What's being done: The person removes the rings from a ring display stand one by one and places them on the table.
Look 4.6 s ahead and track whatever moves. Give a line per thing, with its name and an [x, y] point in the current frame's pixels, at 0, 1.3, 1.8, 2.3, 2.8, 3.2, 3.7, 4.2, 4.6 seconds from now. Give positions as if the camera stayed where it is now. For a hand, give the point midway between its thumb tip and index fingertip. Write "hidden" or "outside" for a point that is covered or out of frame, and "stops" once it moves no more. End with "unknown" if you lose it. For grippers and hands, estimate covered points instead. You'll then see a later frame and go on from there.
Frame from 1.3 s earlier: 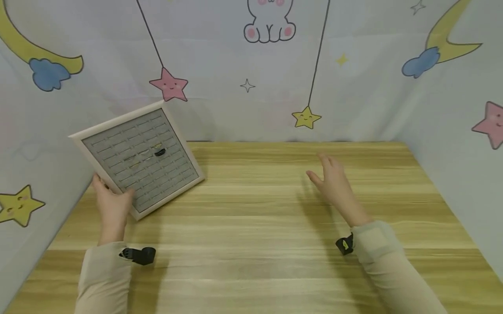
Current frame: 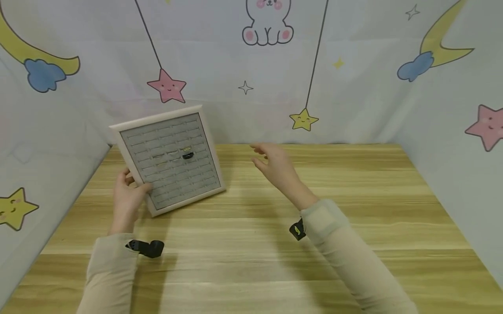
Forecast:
white-framed gray ring display stand: [170, 161] [209, 162] [213, 163] stops
thin gold ring: [186, 149] [224, 153] [227, 154] [229, 154] [230, 154] [230, 155] [244, 144] [293, 134] [312, 154]
thick black ring: [188, 155] [225, 159] [229, 160] stops
thin silver ring: [173, 153] [210, 154] [214, 155] stops
thin silver ring: [174, 160] [212, 162] [215, 162] [218, 162] stops
thin dark metallic ring: [159, 156] [197, 156] [201, 156] [203, 156] stops
left hand: [140, 176] [175, 171] [178, 171] stops
right hand: [247, 153] [230, 152] [228, 151] [226, 155] [227, 157] [230, 158] [243, 145] [289, 135] [305, 154]

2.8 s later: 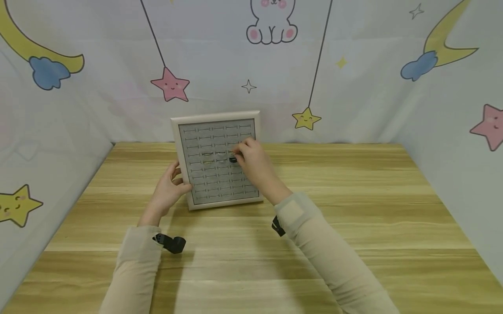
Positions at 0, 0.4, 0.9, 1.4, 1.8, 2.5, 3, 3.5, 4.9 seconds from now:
thin gold ring: [233, 153] [234, 153] [248, 143] [297, 133] [315, 153] [313, 178] stops
right hand: [231, 155] [233, 156] [247, 144] [292, 133] [308, 153] [309, 177] [311, 171] [291, 140] [228, 162]

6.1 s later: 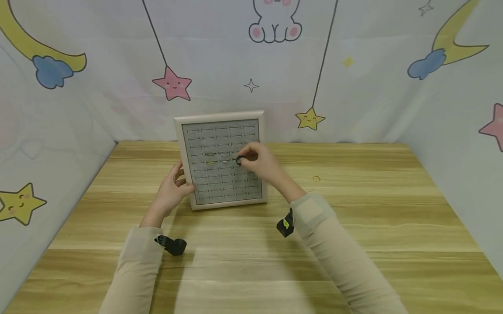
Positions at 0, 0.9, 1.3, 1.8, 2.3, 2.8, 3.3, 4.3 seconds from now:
thick black ring: [240, 160] [305, 153] [321, 166] [324, 178] stops
right hand: [236, 159] [299, 150] [315, 165] [319, 178] [318, 178] [319, 157] [281, 132] [230, 151]

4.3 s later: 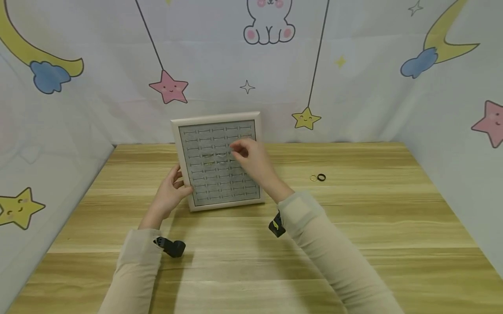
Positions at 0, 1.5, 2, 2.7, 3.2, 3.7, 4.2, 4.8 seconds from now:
thin silver ring: [221, 154] [221, 155] [225, 153] [271, 134] [311, 147] [330, 167] [328, 176] [327, 177]
right hand: [228, 151] [218, 159] [222, 156] [268, 135] [307, 147] [324, 167] [324, 176] [325, 170]

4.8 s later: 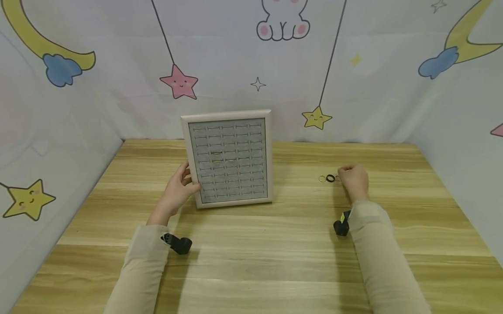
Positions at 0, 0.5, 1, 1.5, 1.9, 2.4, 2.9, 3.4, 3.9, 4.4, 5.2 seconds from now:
thin silver ring: [231, 160] [231, 160] [231, 160] [231, 160] [231, 160] [232, 161] [232, 163] [234, 164] [263, 145] [320, 146] [346, 179]
right hand: [335, 170] [307, 144] [267, 139] [231, 155] [229, 160] [230, 163] [230, 167] [232, 164] [259, 146] [315, 147] [345, 180]

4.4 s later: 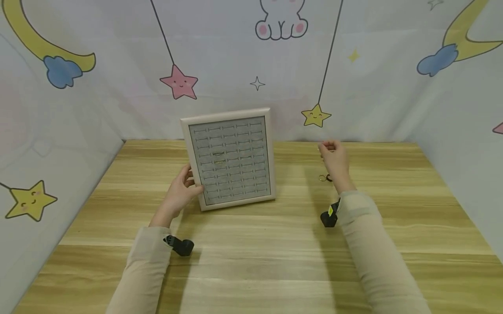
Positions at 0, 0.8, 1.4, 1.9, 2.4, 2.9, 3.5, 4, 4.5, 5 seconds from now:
thin silver ring: [319, 145] [346, 177] stops
right hand: [315, 145] [345, 178] [343, 168] [319, 132] [281, 121] [243, 134] [215, 157] [214, 159] [216, 161] [225, 152]

